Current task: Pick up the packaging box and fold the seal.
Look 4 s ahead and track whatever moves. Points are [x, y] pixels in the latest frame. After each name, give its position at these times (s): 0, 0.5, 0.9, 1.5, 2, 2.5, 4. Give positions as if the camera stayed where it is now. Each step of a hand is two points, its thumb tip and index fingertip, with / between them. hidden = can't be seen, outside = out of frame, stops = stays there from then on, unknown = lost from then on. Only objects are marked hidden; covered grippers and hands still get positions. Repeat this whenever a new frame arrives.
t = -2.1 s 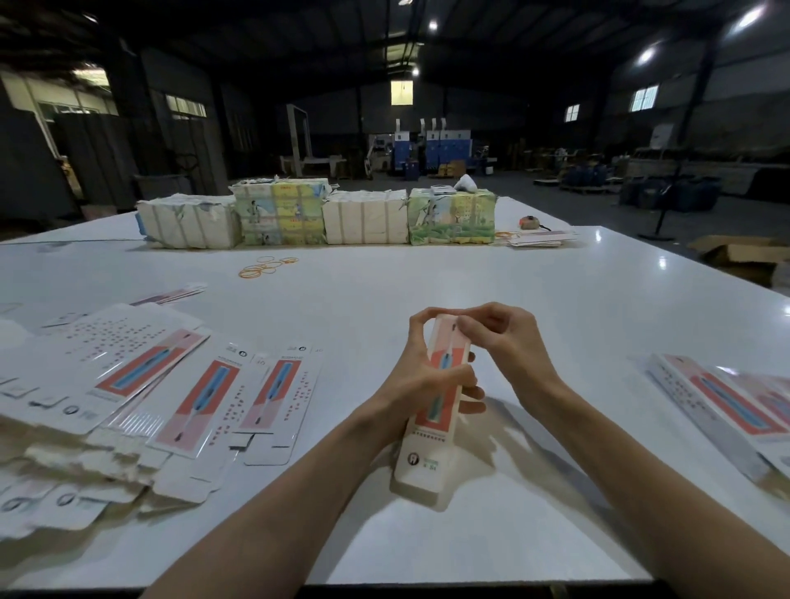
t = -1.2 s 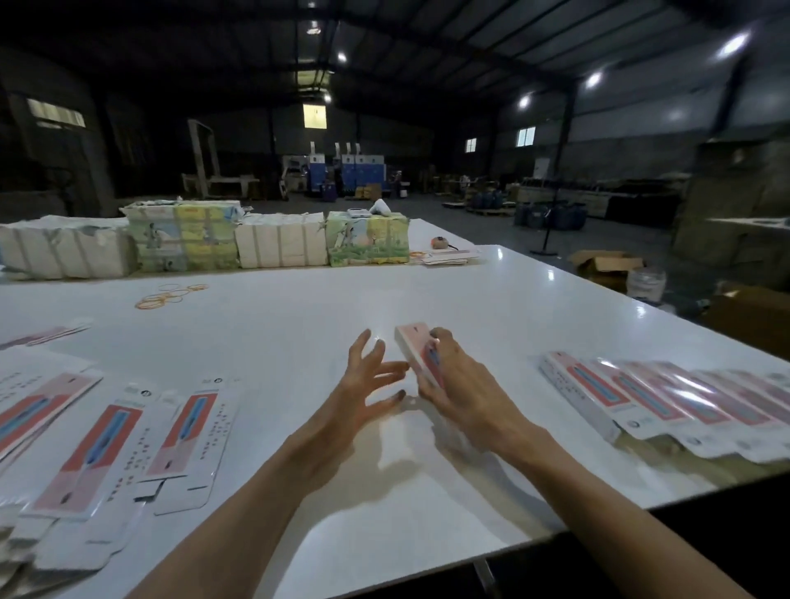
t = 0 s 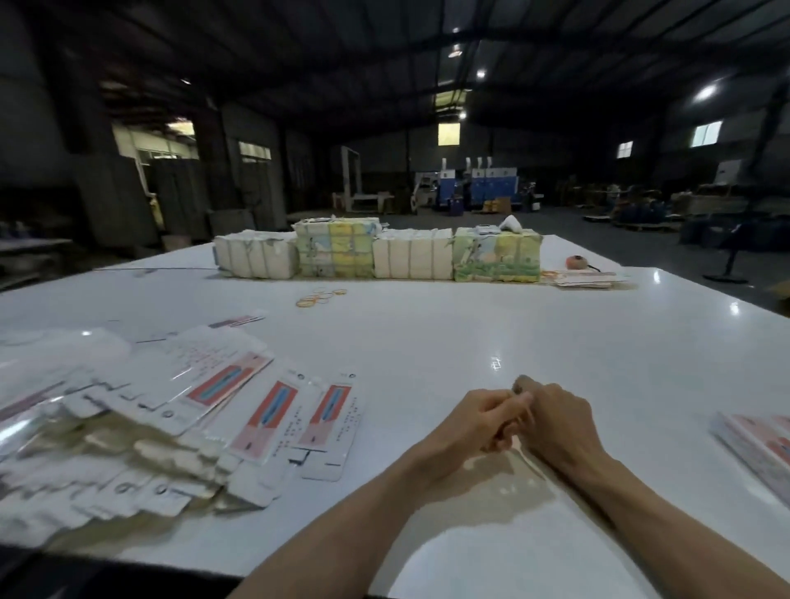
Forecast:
white and red packaging box: [216, 379] [216, 379] [213, 383] [425, 368] [493, 412] [492, 418] [494, 409]
left hand: [533, 396]/[528, 428] [303, 356]/[302, 347] [246, 377]/[205, 346] [437, 348]/[442, 349] [478, 355]/[514, 388] [486, 355]/[532, 398] [536, 399]/[490, 327]
right hand: [522, 404]/[523, 402] [525, 392]/[519, 403] [525, 397]/[519, 408] [523, 379]/[515, 385] [512, 366]/[511, 347] [520, 357]/[518, 358] [502, 360]/[517, 326]

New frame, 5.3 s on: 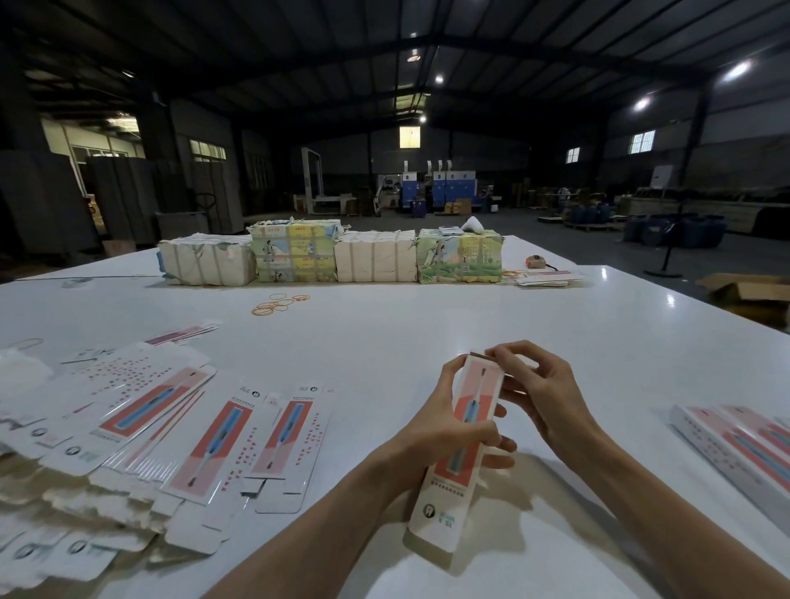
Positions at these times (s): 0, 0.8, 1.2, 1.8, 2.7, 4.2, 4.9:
white and red packaging box: [460, 447] [462, 448] [450, 454] [460, 436] [764, 484] [772, 464] [772, 464]
white and red packaging box: [289, 441] [289, 441] [289, 441] [289, 441] [289, 441] [298, 454] [365, 404]
left hand: [506, 425]/[478, 360] [508, 433]/[474, 353] [501, 438]/[470, 364] [474, 374]/[440, 348] [502, 426]/[520, 424] [326, 430]/[287, 415] [383, 357]/[384, 388]
right hand: [502, 353]/[490, 357] [497, 362]/[486, 356] [485, 374]/[478, 378] [455, 386]/[442, 379] [702, 462]/[696, 416] [499, 396]/[483, 398] [492, 399]/[478, 403]

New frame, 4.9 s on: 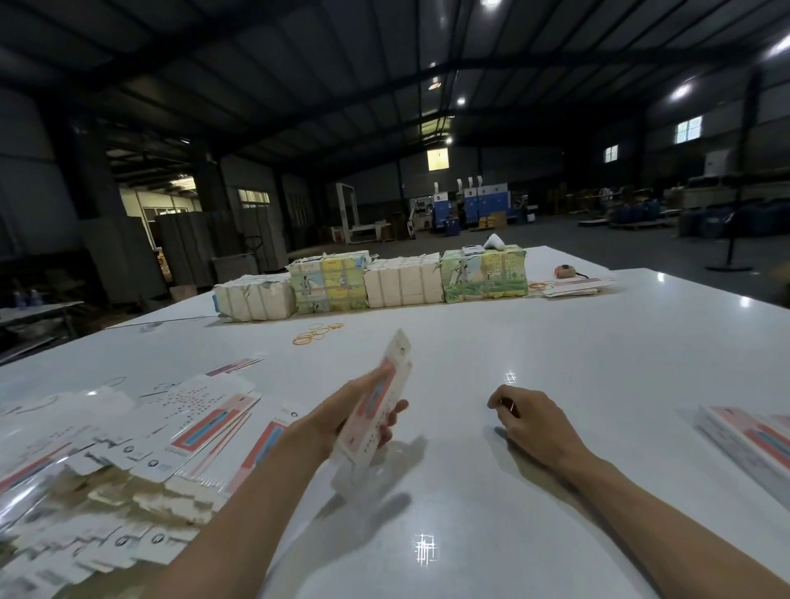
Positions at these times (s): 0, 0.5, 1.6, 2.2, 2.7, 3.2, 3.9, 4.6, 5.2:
white and red packaging box: [373, 414] [470, 431] [470, 441] [465, 429] [472, 439] [474, 454] [468, 454] [463, 452] [461, 454]
left hand: [397, 375]/[402, 403] [476, 413]/[490, 400] [488, 378]/[519, 417] [462, 367]/[482, 384] [502, 397]/[466, 349] [518, 429]/[487, 365] [513, 435]/[485, 367] [508, 427]/[483, 356] [501, 412]/[471, 375]
right hand: [505, 409]/[491, 414] [520, 366]/[515, 351] [503, 358]/[500, 377] [492, 365]/[500, 340] [483, 384]/[480, 354] [509, 366]/[499, 362] [503, 364]/[495, 364] [501, 372]/[484, 365] [485, 384]/[481, 380]

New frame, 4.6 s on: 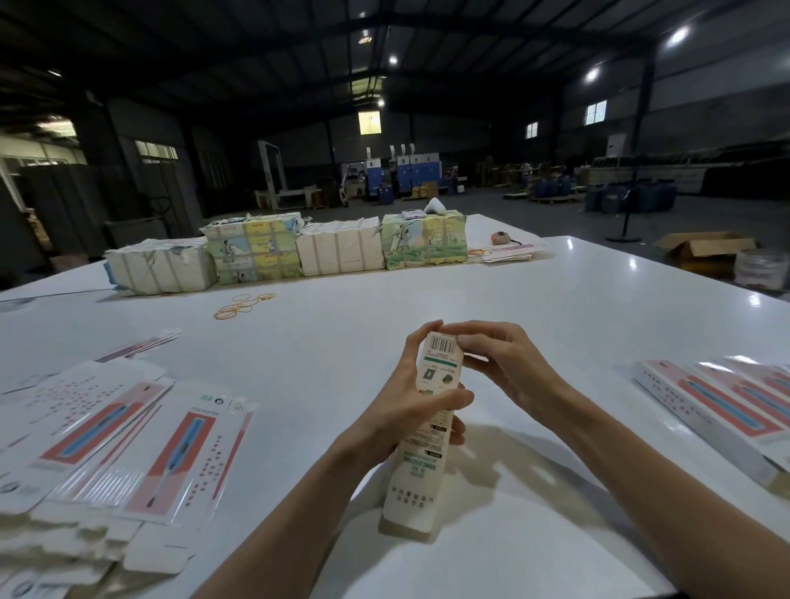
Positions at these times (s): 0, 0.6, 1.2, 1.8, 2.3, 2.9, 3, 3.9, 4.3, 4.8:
white and red packaging box: [425, 430] [421, 432] [473, 417] [718, 426] [710, 409] stops
white and red packaging box: [181, 464] [181, 464] [181, 464] [181, 464] [181, 464] [182, 467] [184, 471] [342, 392] [458, 393] [434, 400]
left hand: [469, 398]/[440, 322] [461, 382]/[427, 344] [428, 338]/[464, 350] [476, 392]/[487, 383] [455, 366]/[448, 403] [216, 447]/[169, 416] [220, 452]/[168, 425] [351, 341]/[357, 368] [456, 362]/[426, 335] [414, 334]/[453, 352]
right hand: [459, 339]/[441, 333] [442, 353]/[437, 349] [440, 390]/[444, 362] [677, 401]/[676, 380] [454, 367]/[464, 376] [453, 376]/[450, 387] [453, 377]/[449, 388] [437, 364]/[433, 378] [453, 340]/[471, 313] [431, 351]/[433, 319]

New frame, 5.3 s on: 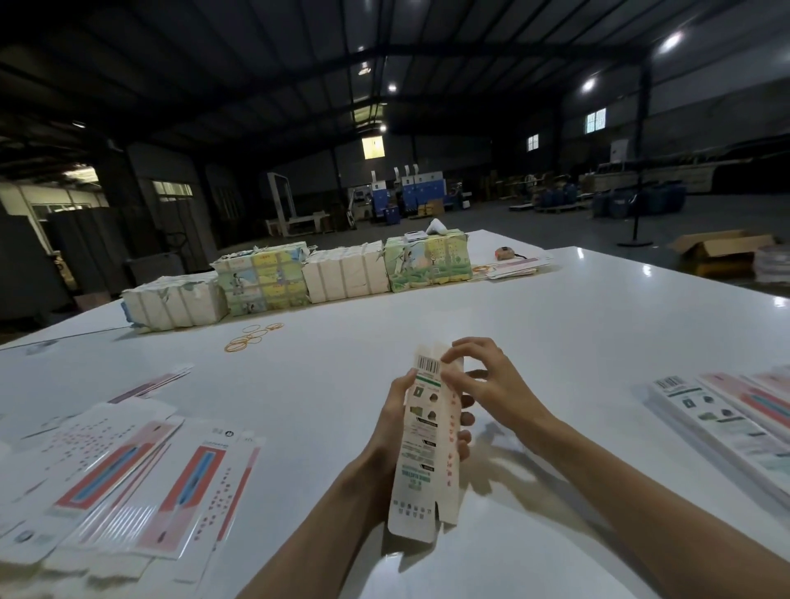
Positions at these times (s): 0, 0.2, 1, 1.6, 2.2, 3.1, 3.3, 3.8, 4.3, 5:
white and red packaging box: [427, 442] [429, 442] [417, 430] [433, 441] [435, 452] [433, 460] [433, 462] [433, 462] [428, 454] [422, 459]
left hand: [426, 371]/[466, 403] [435, 375]/[472, 411] [413, 361]/[427, 373] [471, 407]/[428, 345] [476, 417]/[437, 356] [478, 434]/[438, 358] [477, 437]/[440, 360] [478, 435]/[438, 354] [468, 420]/[430, 354] [468, 427]/[436, 354]
right hand: [442, 368]/[443, 366] [452, 353]/[454, 367] [452, 355]/[457, 328] [440, 374]/[436, 353] [461, 359]/[450, 354] [461, 360]/[450, 359] [461, 361]/[452, 362] [466, 363]/[449, 364] [445, 367]/[443, 355] [464, 356]/[447, 359]

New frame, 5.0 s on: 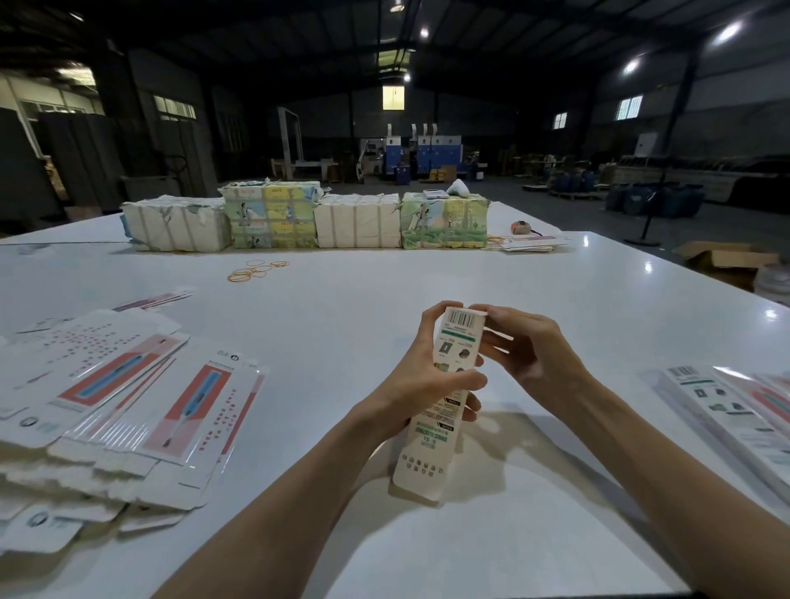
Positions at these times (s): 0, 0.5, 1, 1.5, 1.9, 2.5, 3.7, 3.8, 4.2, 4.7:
white and red packaging box: [441, 403] [434, 410] [437, 401] [444, 374] [521, 380] [720, 419] hidden hidden hidden [683, 391]
white and red packaging box: [109, 371] [109, 371] [109, 371] [109, 371] [109, 371] [109, 371] [109, 371] [109, 371] [107, 376] [213, 339]
left hand: [483, 382]/[461, 307] [478, 397]/[467, 314] [474, 376]/[448, 311] [432, 323]/[421, 308] [448, 316]/[447, 308] [482, 374]/[498, 374] [239, 364]/[205, 342] [175, 358]/[145, 336] [142, 372]/[92, 355] [239, 310]/[236, 305]
right hand: [489, 313]/[470, 314] [484, 324]/[475, 331] [462, 334]/[455, 316] [442, 345]/[442, 319] [491, 365]/[494, 321] [700, 411]/[705, 387] [464, 359]/[462, 373] [464, 360]/[462, 373] [462, 360]/[458, 373] [456, 353]/[452, 362]

